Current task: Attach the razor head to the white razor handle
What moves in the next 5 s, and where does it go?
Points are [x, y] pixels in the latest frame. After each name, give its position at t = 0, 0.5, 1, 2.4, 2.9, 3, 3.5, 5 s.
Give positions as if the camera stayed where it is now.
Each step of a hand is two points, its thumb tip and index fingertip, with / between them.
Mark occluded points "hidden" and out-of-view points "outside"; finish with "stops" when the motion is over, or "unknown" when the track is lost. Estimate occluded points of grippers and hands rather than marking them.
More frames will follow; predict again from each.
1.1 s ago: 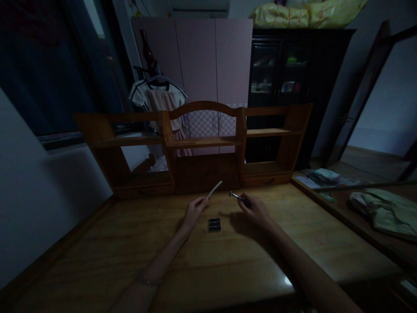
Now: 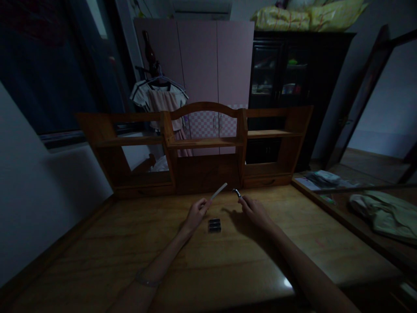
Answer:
right hand: [242, 200]/[240, 203] [242, 200]/[239, 203] [241, 201]/[239, 207] [238, 204]/[239, 211] stops

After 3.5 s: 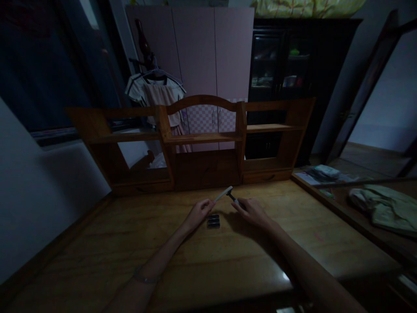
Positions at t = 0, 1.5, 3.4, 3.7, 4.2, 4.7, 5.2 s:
white toothbrush: [220, 197] [216, 192] [216, 196] [216, 197] [217, 197] [211, 191] [212, 188]
silver and black razor handle: [237, 201] [238, 199] hidden hidden hidden [278, 169] [231, 192]
left hand: [215, 202]/[211, 211] [211, 199]/[209, 207] [211, 200]/[209, 208] [211, 201]/[209, 208] [211, 201]/[209, 209] [207, 197]/[206, 204] [207, 195]/[205, 204]

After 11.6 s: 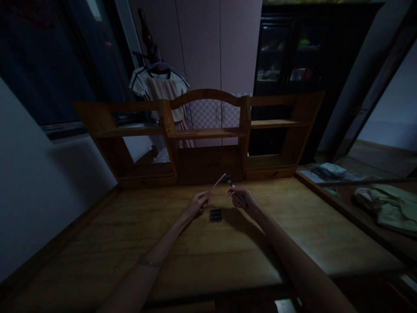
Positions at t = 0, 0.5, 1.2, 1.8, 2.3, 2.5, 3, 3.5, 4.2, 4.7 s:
white toothbrush: [215, 185] [215, 185] [214, 186] [212, 186] [210, 185] [218, 190] [217, 188] [217, 188] [211, 185] [207, 181]

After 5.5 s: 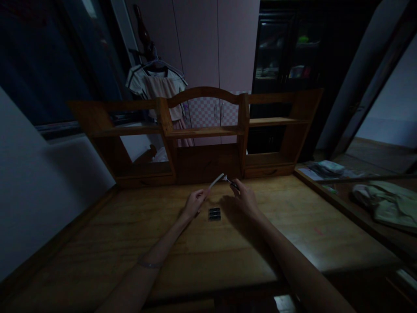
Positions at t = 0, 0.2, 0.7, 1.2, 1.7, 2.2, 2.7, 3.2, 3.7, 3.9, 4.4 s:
white toothbrush: [212, 184] [210, 181] [210, 183] [205, 180] [213, 183] [216, 187] [217, 187] [218, 188] [219, 186] [216, 183] [215, 183]
left hand: [209, 191]/[206, 199] [207, 190]/[205, 198] [206, 189]/[205, 199] [201, 187]/[204, 193] [206, 190]/[209, 185] [210, 193]/[213, 189] [210, 193]/[213, 189] [211, 193]/[213, 189] [211, 193]/[213, 188] [207, 190]/[209, 184] [207, 190]/[209, 184]

